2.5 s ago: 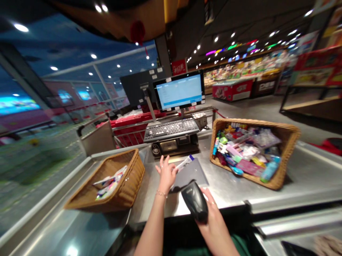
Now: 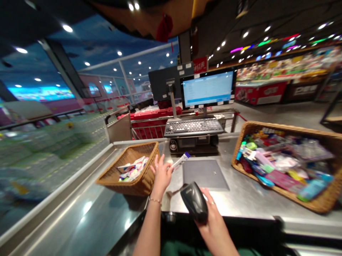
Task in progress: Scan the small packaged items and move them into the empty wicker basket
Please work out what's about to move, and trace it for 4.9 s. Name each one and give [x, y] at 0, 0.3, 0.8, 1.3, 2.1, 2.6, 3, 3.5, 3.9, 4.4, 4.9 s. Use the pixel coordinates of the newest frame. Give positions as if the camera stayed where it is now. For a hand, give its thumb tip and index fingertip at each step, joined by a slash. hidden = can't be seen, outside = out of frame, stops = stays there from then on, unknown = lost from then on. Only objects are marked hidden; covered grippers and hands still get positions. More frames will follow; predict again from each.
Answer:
black barcode scanner: [194, 202] [192, 201] [187, 201] [182, 198] [175, 198] [172, 199] [170, 200] stops
white and purple toothbrush pack: [180, 161] [178, 160] [174, 159] [171, 158] [165, 157] [161, 157] [158, 157] [149, 157] [159, 177] [156, 177] [140, 164]
left hand: [171, 167]/[173, 169] [169, 166]/[171, 169] [164, 165]/[166, 169] [160, 165]/[162, 168] [154, 164]/[156, 167] [151, 165]/[153, 168] [147, 165]/[150, 167] [140, 164]/[143, 164] [142, 166]/[143, 165] [138, 165]/[139, 167] [123, 169]/[121, 169]
right hand: [198, 213]/[193, 194] [196, 211]/[191, 193] [192, 209]/[187, 192] [187, 208]/[182, 191] [179, 207]/[175, 190] [177, 211]/[171, 191] [175, 212]/[169, 191] [174, 213]/[169, 192] [175, 213]/[169, 190] [174, 213]/[168, 192] [172, 215]/[167, 193]

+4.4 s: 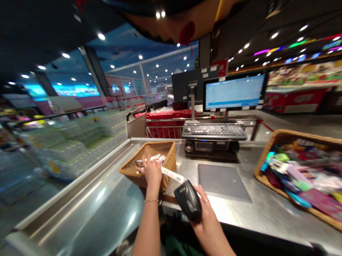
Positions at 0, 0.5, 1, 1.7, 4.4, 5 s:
black barcode scanner: [188, 200] [187, 201] [189, 203] [228, 206] [317, 239] outside
white and purple toothbrush pack: [173, 175] [158, 160] hidden hidden hidden hidden
large wicker basket full of packages: [305, 176] [305, 176] [305, 176] [305, 176] [331, 175] [331, 181]
left hand: [157, 161]/[158, 163] [143, 163]/[141, 162] [149, 161]/[146, 159] [209, 168]/[206, 161] outside/[334, 183] [313, 209]/[315, 205]
right hand: [193, 212]/[188, 190] [190, 214]/[186, 192] [193, 213]/[190, 192] [230, 215]/[228, 197] [314, 244]/[322, 234] [334, 235]/[321, 229]

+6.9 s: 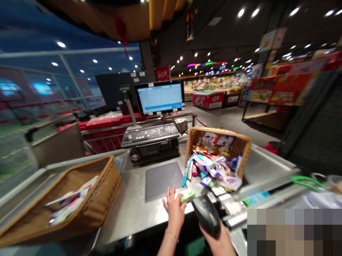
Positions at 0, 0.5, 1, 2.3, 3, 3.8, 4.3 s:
black barcode scanner: [207, 215] [193, 223] hidden [146, 217] [144, 220] [136, 228] [134, 231]
small green package: [188, 196] [175, 191] [152, 185] [131, 190] [124, 189] [114, 190] [107, 193]
left hand: [181, 205]/[184, 198] [165, 198]/[171, 192] [143, 195]/[149, 187] [122, 197]/[128, 190] [115, 199]/[122, 189] [104, 201]/[112, 191] [97, 205]/[105, 194]
right hand: [200, 219]/[201, 212] [190, 230]/[191, 214] unknown

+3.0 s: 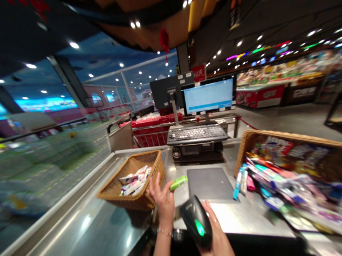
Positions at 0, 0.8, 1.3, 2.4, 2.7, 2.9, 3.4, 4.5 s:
black barcode scanner: [196, 220] [190, 225] [188, 228] [183, 228] [180, 229] [178, 229] [177, 230] [171, 232]
small green package: [179, 183] [172, 182] [168, 182] [162, 183] [159, 184] [157, 184] [155, 184] [150, 184]
left hand: [167, 189]/[173, 183] [160, 189]/[166, 182] [155, 191]/[161, 183] [150, 193]/[156, 184] [148, 193]/[153, 185] [146, 193]/[152, 185] [144, 193]/[149, 185] [140, 194]/[144, 187]
right hand: [199, 234]/[194, 211] [194, 239]/[188, 216] [189, 243]/[185, 216] [184, 243]/[181, 216] [183, 247]/[179, 217] [181, 246]/[178, 216] [177, 247]/[174, 214] [171, 237]/[171, 219]

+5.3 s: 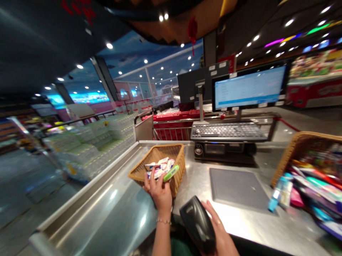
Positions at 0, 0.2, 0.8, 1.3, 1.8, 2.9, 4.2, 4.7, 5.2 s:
black barcode scanner: [198, 223] [198, 223] [198, 224] [199, 224] [201, 223] [210, 219] [234, 218] [245, 220] [254, 223]
left hand: [164, 179]/[167, 175] [166, 177]/[165, 173] [165, 177]/[165, 173] [170, 177]/[170, 174] [174, 176]/[174, 174] [184, 173]/[185, 171] [205, 170]/[206, 168] [214, 171]/[215, 169] [222, 172]/[223, 170]
right hand: [200, 235]/[196, 211] [198, 236]/[196, 211] [198, 239]/[196, 211] [201, 236]/[197, 211] [205, 237]/[200, 211] [214, 231]/[209, 206] [235, 225]/[234, 201] [245, 228]/[246, 204] [255, 230]/[254, 206]

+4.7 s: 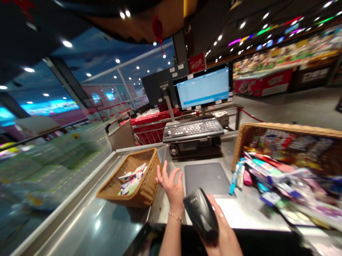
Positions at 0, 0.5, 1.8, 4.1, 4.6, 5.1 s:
black barcode scanner: [201, 215] [208, 215] [227, 213] [246, 220] [246, 221] hidden
left hand: [179, 173]/[180, 170] [186, 172]/[187, 169] [205, 170]/[207, 168] [230, 187]/[234, 184] [229, 188]/[233, 186] [230, 191]/[230, 185]
right hand: [202, 222]/[203, 199] [209, 221]/[209, 199] [227, 219]/[225, 199] [246, 229]/[244, 208] [248, 230]/[244, 212] unknown

